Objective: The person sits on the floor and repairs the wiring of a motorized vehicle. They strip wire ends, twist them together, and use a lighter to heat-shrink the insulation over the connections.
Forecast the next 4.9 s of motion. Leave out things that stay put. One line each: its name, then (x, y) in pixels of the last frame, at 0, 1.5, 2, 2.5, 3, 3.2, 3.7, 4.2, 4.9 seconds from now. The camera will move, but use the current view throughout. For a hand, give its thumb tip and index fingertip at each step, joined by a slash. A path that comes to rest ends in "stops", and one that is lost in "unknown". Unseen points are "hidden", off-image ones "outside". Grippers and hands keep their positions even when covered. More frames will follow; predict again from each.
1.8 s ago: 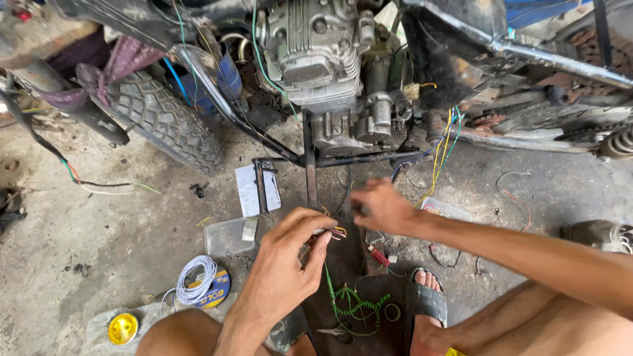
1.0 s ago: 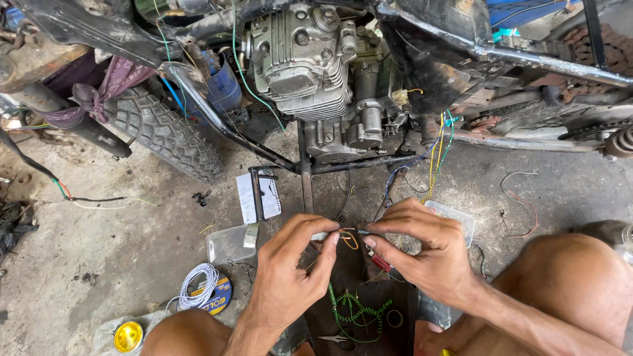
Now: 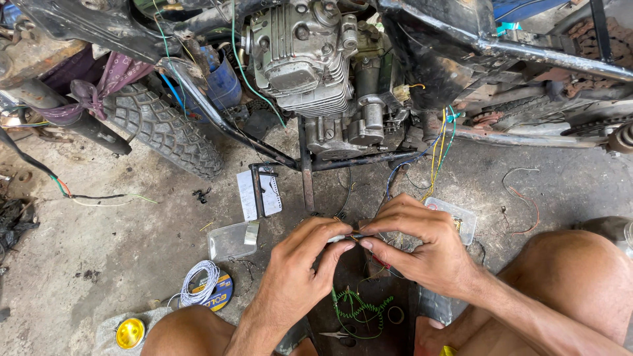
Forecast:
white connector with orange wire: (337, 238) (339, 242) (339, 244) (336, 241) (338, 242) (320, 231) (319, 230) hidden hidden
blue and white wire: (402, 163) (402, 163) (402, 163) (402, 163) (402, 163) (402, 163) (402, 163) (374, 171) (394, 175)
left hand: (350, 242)/(350, 232) (354, 247)/(357, 233) (353, 244)/(354, 243) (352, 242)/(352, 237) (351, 254)/(350, 231) (335, 240)/(332, 223) (331, 232)/(337, 231) (336, 227)/(320, 241) (362, 232)/(392, 217)
right hand: (363, 246)/(361, 233) (367, 241)/(369, 231) (366, 242)/(371, 235) (363, 239)/(371, 232) (356, 245)/(355, 240) (396, 204)/(395, 201) (400, 212)/(397, 218) (367, 231)/(363, 242) (388, 236)/(382, 256)

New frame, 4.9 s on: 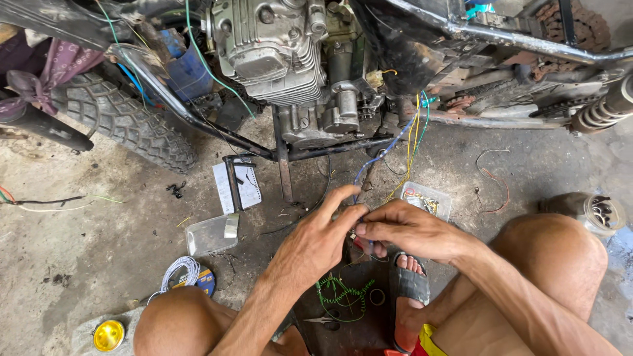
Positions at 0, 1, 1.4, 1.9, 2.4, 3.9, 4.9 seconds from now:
red lighter: (358, 241) (358, 241) (353, 244) (382, 235) (506, 240) (550, 211) (541, 209)
blue and white wire: (368, 165) (357, 163) (361, 167) (381, 167) (396, 139) (373, 147) (371, 147)
left hand: (338, 224)/(367, 208) (355, 201)/(369, 193) (358, 200)/(370, 194) (368, 200)/(380, 197) (374, 171)/(391, 167) (350, 200)/(384, 191) (350, 198)/(380, 191)
right hand: (364, 226)/(359, 246) (370, 246)/(371, 236) (356, 250)/(360, 237) (379, 215)/(379, 239) (447, 160)/(411, 178) (400, 198)/(392, 225) (403, 199)/(396, 226)

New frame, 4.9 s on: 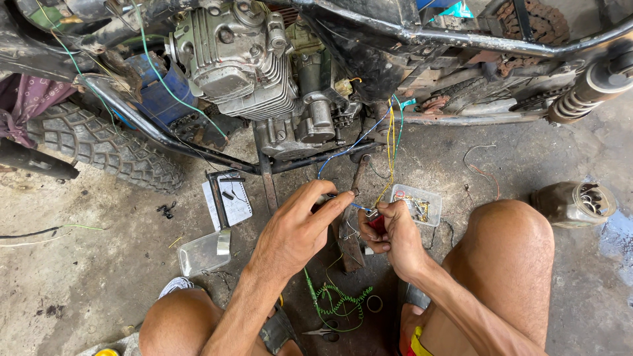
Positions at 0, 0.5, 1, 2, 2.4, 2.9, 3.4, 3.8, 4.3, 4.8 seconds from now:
red lighter: (376, 221) (372, 220) (371, 221) (390, 203) (392, 200) (375, 229) (399, 198) (390, 210) (368, 197) (353, 224)
blue and white wire: (337, 155) (337, 155) (335, 156) (335, 155) (331, 155) (326, 146) (328, 150) (322, 141) (329, 155) (321, 156)
left hand: (323, 207)/(351, 198) (325, 208)/(352, 200) (322, 208)/(351, 199) (319, 206)/(347, 201) (322, 206)/(349, 198) (305, 178)/(330, 170) (315, 191)/(342, 183) (291, 175)/(313, 169) (316, 188)/(334, 182) (306, 192)/(318, 187)
right hand: (378, 204)/(374, 231) (374, 205)/(369, 231) (372, 204)/(369, 231) (392, 193)/(368, 210) (361, 216)/(360, 215) (341, 232)/(372, 252) (368, 203)/(359, 202) (359, 222)/(357, 222) (359, 198)/(354, 207) (354, 223)/(359, 239)

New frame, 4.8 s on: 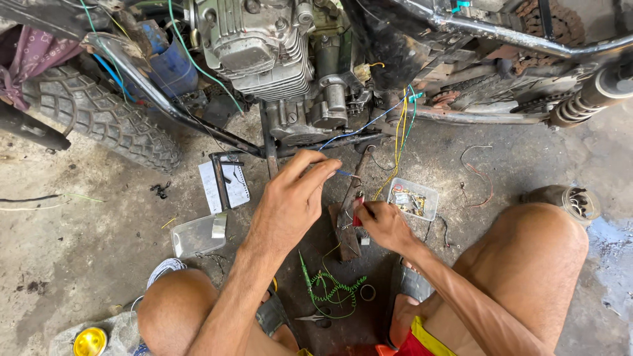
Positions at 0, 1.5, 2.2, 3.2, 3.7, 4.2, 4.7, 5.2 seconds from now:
white connector with orange wire: hidden (330, 172) (340, 168) (342, 166) (338, 172) (334, 192) (339, 185) (346, 177)
red lighter: (358, 212) (357, 236) stops
blue and white wire: (345, 135) (404, 139) (414, 132) (400, 129) (396, 140) (398, 141) (395, 142) (407, 145)
left hand: (328, 171)/(341, 167) (338, 179)/(351, 158) (348, 177)/(351, 159) (349, 172)/(349, 161) (346, 180)/(346, 168) (355, 192)/(359, 186) (351, 196)/(356, 186) (356, 183)/(358, 174)
right hand: (360, 210)/(363, 226) (383, 171)/(375, 167) (382, 169)/(375, 167) (377, 179)/(378, 177) (370, 186)/(370, 196) (378, 183)/(378, 193) (372, 184)/(366, 199) (378, 183)/(366, 180)

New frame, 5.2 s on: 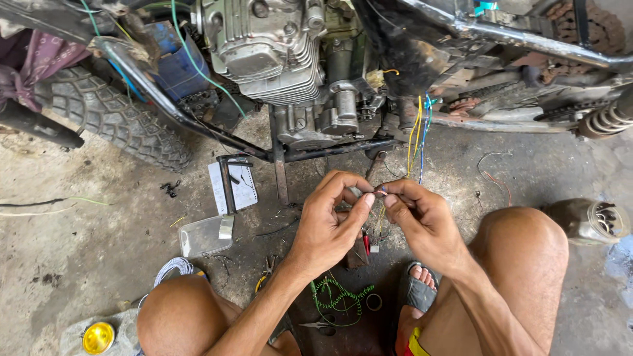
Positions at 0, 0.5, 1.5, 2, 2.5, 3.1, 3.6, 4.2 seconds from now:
white connector with orange wire: (356, 192) (361, 202) hidden hidden hidden hidden (334, 214) (336, 190)
blue and white wire: (422, 158) (418, 156) (396, 173) (383, 168) (382, 168) (384, 167) (416, 153) (412, 167)
black heat-shrink tube: hidden hidden hidden (414, 187) (405, 191) (389, 202) (393, 197) (400, 191)
left hand: (367, 199)/(369, 189) (380, 201)/(382, 186) (383, 204)/(387, 203) (376, 204)/(381, 199) (374, 202)/(379, 200) (375, 205)/(381, 202) (332, 193)/(361, 170) (328, 191)/(350, 143)
right hand: (390, 198)/(378, 194) (389, 193)/(376, 193) (436, 176)/(417, 156) (420, 195)/(421, 181) (410, 197)/(411, 186) (390, 210)/(392, 178) (387, 201)/(380, 194) (353, 217)/(349, 205)

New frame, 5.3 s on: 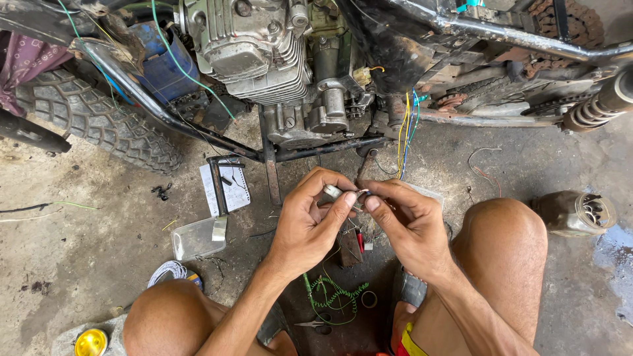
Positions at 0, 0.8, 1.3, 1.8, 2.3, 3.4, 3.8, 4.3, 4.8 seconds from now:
white connector with orange wire: (333, 192) (334, 197) (325, 196) (328, 195) (321, 213) hidden hidden hidden hidden
left hand: (352, 195)/(355, 189) (351, 200)/(358, 189) (346, 197)/(351, 190) (352, 195)/(355, 190) (349, 198)/(355, 197) (348, 199)/(360, 201) (349, 199)/(357, 201) (342, 203)/(363, 204) (354, 210)/(364, 203)
right hand: (373, 201)/(365, 186) (365, 210)/(368, 193) (364, 213)/(365, 194) (368, 205)/(366, 195) (368, 203)/(364, 206) (370, 207)/(371, 193) (361, 205)/(361, 205) (363, 211)/(361, 213) (367, 209)/(362, 214)

